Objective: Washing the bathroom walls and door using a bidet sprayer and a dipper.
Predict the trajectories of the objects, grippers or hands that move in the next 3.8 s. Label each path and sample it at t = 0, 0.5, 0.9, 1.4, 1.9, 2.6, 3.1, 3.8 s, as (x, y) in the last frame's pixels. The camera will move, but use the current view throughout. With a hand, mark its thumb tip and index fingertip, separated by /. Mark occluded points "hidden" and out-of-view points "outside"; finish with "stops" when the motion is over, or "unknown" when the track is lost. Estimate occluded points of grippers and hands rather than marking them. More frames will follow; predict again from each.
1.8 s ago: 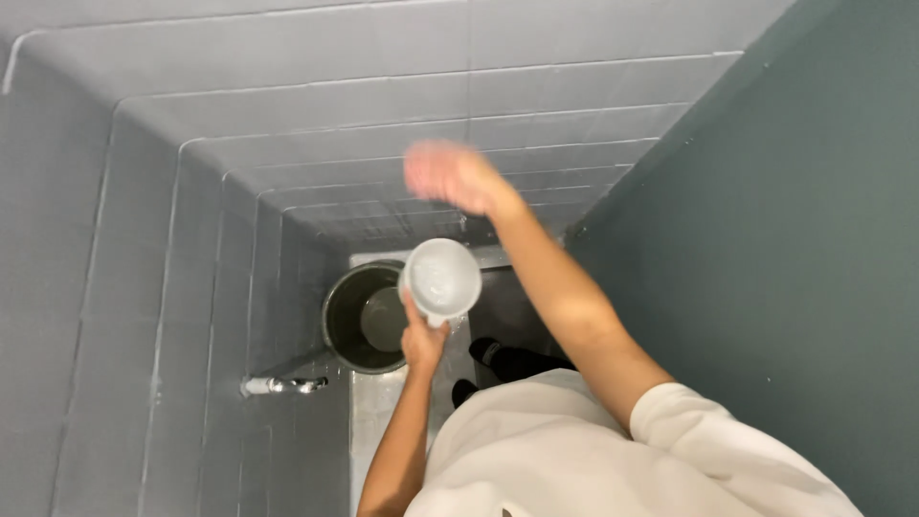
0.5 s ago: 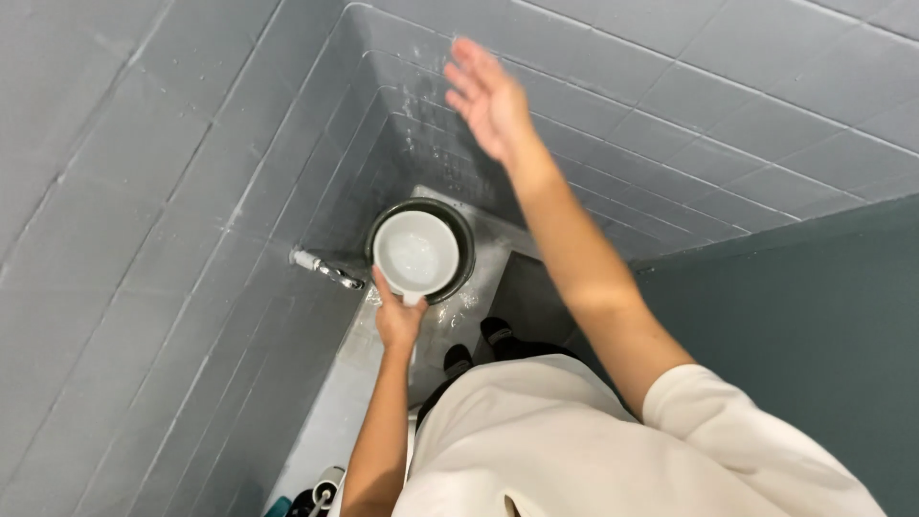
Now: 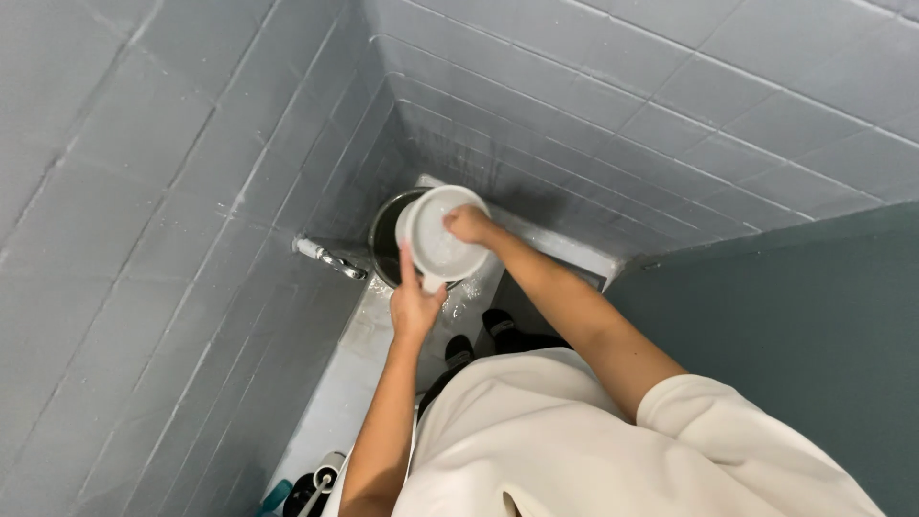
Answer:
white plastic dipper: (447, 234) (503, 244) (516, 250) (568, 261) (570, 265) (579, 257) (526, 250) (493, 238)
left hand: (445, 290)/(402, 246) (490, 291)/(465, 238) (495, 293)/(477, 237) (535, 301)/(538, 242) (536, 297)/(538, 244) (543, 298)/(542, 241) (509, 297)/(494, 245) (483, 287)/(452, 240)
right hand: (441, 225)/(443, 224) (517, 223)/(507, 229) (663, 197)/(651, 196) (563, 245)/(560, 252) (599, 245)/(586, 244) (570, 240)/(565, 241) (513, 255)/(511, 261) (499, 233)/(492, 227)

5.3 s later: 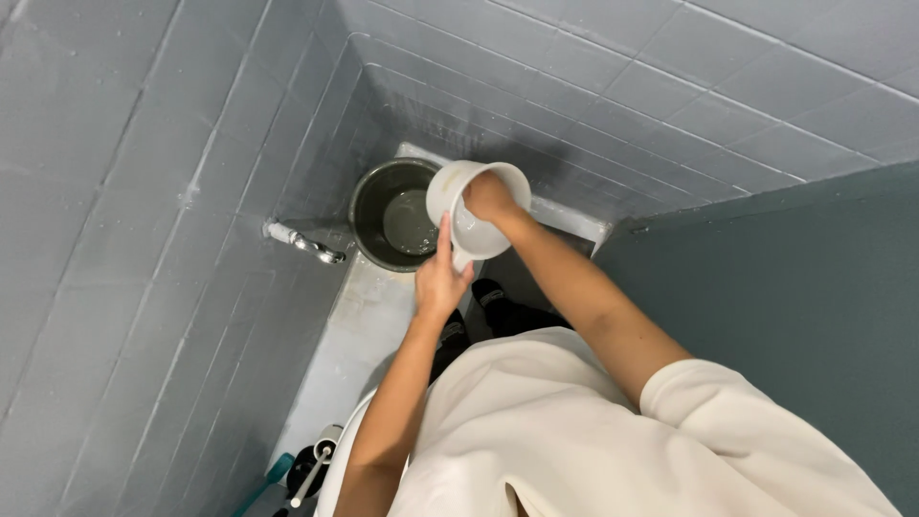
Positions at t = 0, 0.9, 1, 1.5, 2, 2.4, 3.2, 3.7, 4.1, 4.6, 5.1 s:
white plastic dipper: (474, 210) (439, 233) (455, 232) (520, 216) (470, 234) (416, 255) (365, 270) stops
left hand: (471, 266)/(442, 217) (442, 279)/(403, 241) (454, 276)/(418, 235) (493, 271)/(495, 218) (463, 278)/(434, 233) (427, 295)/(379, 274) (393, 297)/(343, 295) stops
right hand: (464, 191)/(471, 193) (510, 168)/(503, 153) (493, 207)/(488, 196) (500, 209)/(500, 216) (595, 174)/(587, 168) (483, 195)/(480, 180) (352, 252)/(358, 240) (339, 243)/(359, 245) (342, 247)/(356, 242) (351, 233)/(346, 226) (342, 225)/(330, 219)

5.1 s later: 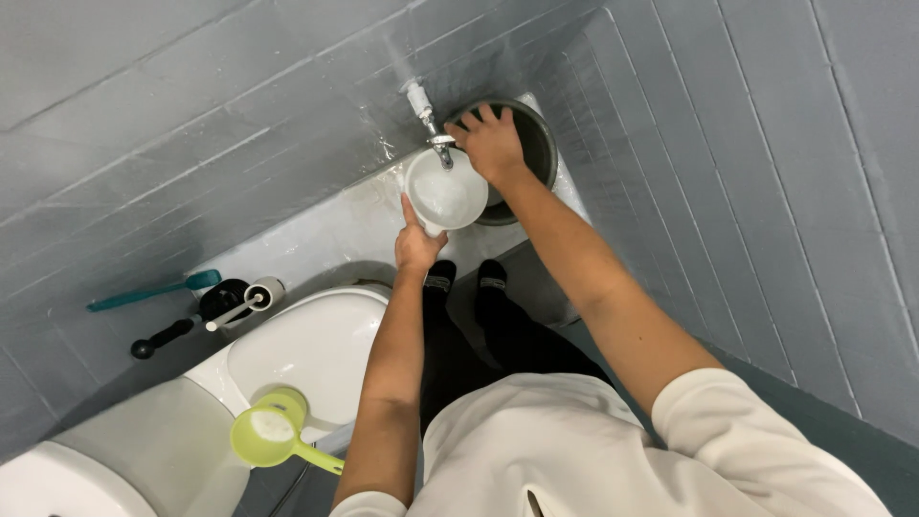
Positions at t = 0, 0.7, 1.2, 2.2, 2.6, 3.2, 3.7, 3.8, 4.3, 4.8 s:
white plastic dipper: (447, 190) (447, 187) (446, 188) (444, 196) (448, 196) (470, 221) (546, 246) (532, 237) (488, 217) (513, 221)
left hand: (444, 233)/(401, 195) (445, 232)/(402, 193) (445, 232)/(402, 194) (446, 237)/(405, 197) (449, 240)/(412, 196) (459, 262)/(434, 215) (509, 285)/(504, 227) (503, 276)/(492, 221) (462, 264)/(444, 205) (489, 270)/(470, 212)
right hand: (459, 139)/(450, 124) (463, 140)/(463, 132) (464, 141)/(459, 129) (462, 159)/(466, 154) (458, 187)/(453, 160) (487, 228)/(485, 224) (536, 224)/(522, 228) (545, 196)/(529, 191) (491, 170)/(488, 169) (506, 188)/(498, 199)

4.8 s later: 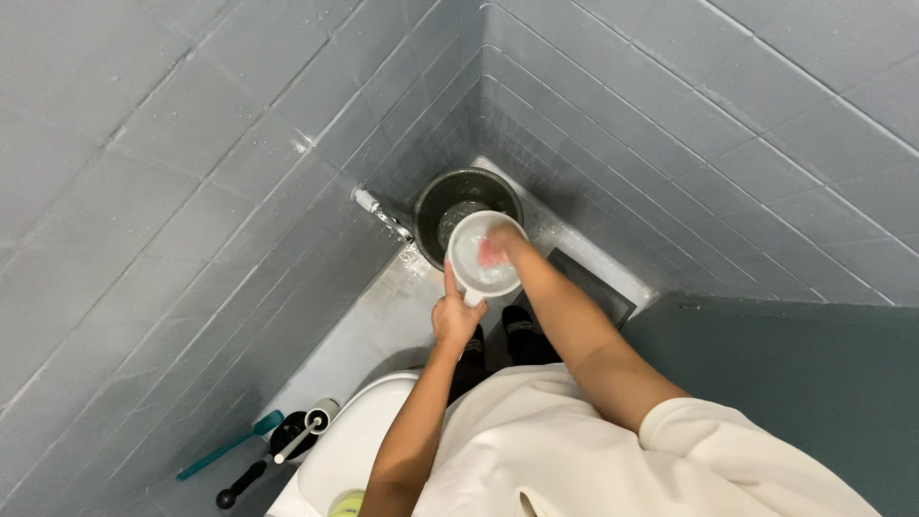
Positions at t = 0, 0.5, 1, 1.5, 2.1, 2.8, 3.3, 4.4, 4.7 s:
white plastic dipper: (485, 254) (476, 259) (533, 234) (536, 236) (628, 269) (621, 351) (609, 410) (609, 472) (617, 473)
green bathroom door: (797, 371) (797, 371) (797, 371) (797, 371) (797, 371) (797, 371) outside outside outside
left hand: (483, 304)/(446, 263) (474, 307)/(435, 267) (517, 286)/(491, 237) (520, 280)/(497, 229) (583, 297)/(591, 239) (564, 335)/(618, 302) (555, 374)/(622, 353) (567, 425)/(635, 426) (573, 425)/(643, 424)
right hand: (479, 233)/(478, 245) (474, 187)/(471, 183) (518, 242)/(514, 245) (629, 179)/(629, 170) (632, 269)/(629, 272) (682, 396)/(668, 392) outside outside outside

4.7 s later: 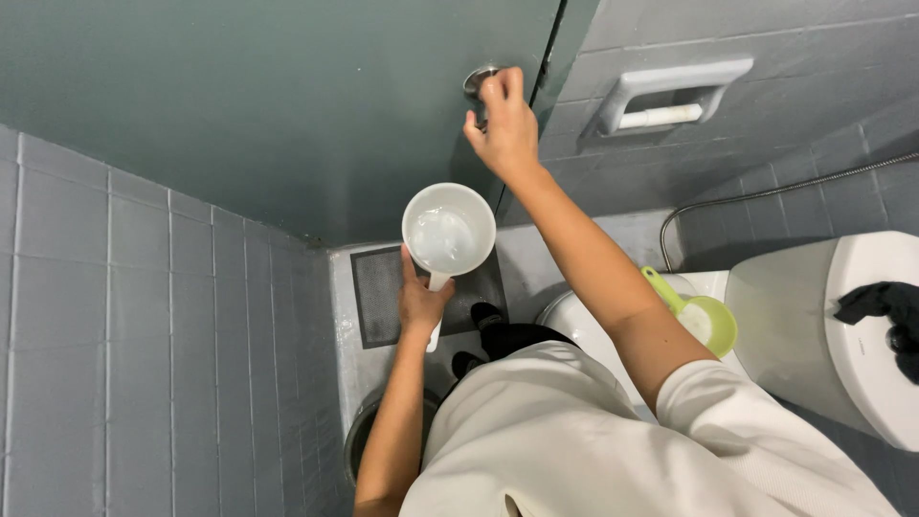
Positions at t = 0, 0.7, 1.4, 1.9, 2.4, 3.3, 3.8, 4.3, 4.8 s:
white plastic dipper: (448, 231) (439, 225) (425, 230) (393, 244) (341, 289) (337, 246) (350, 262) (357, 242) (385, 261)
green bathroom door: (316, 108) outside stops
left hand: (448, 286)/(399, 247) (445, 282)/(392, 245) (433, 289)/(380, 251) (409, 302)/(353, 271) (370, 316)/(310, 319) (373, 284)/(311, 283) (380, 297)/(319, 295) (389, 294)/(323, 278) (407, 297)/(348, 283)
right hand: (476, 116)/(485, 91) (483, 148)/(509, 132) (472, 148)/(484, 146) (403, 237)/(408, 241) (123, 131)/(87, 130) (352, 255)/(356, 262) outside (360, 238)/(370, 237) (188, 61)/(159, 61)

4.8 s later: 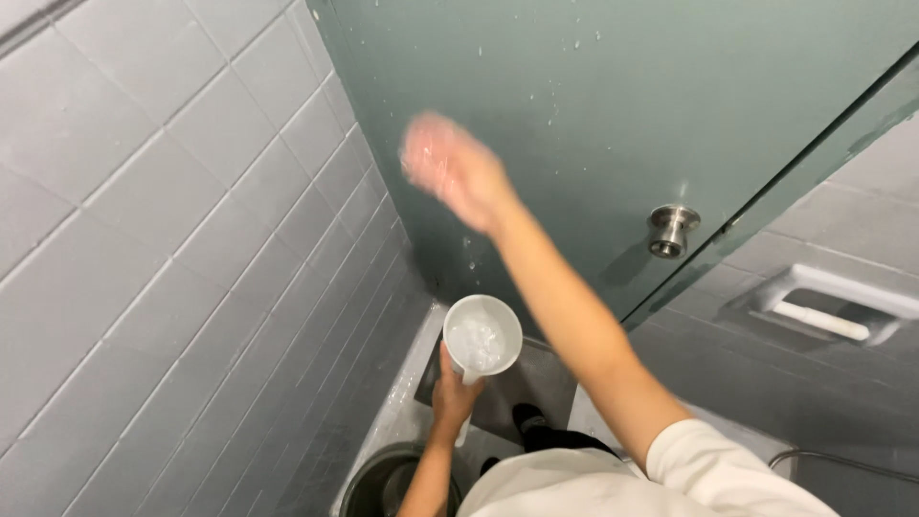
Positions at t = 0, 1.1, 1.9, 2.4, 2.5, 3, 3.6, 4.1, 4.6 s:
white plastic dipper: (481, 336) (504, 323) (523, 313) (506, 322) (503, 318) (523, 307) (524, 319) (540, 313) (533, 326)
left hand: (483, 376)/(443, 337) (498, 370)/(462, 328) (513, 366)/(477, 317) (498, 366)/(462, 324) (495, 363)/(459, 321) (511, 360)/(475, 310) (511, 365)/(481, 315) (521, 361)/(491, 308) (523, 375)/(492, 326)
right hand: (453, 143)/(436, 136) (490, 231)/(485, 246) (510, 319)/(516, 319) (627, 64)/(624, 16) (672, 35)/outside (515, 298)/(523, 295) (681, 108)/(685, 55) (550, 286)/(541, 285) (524, 310)/(525, 325)

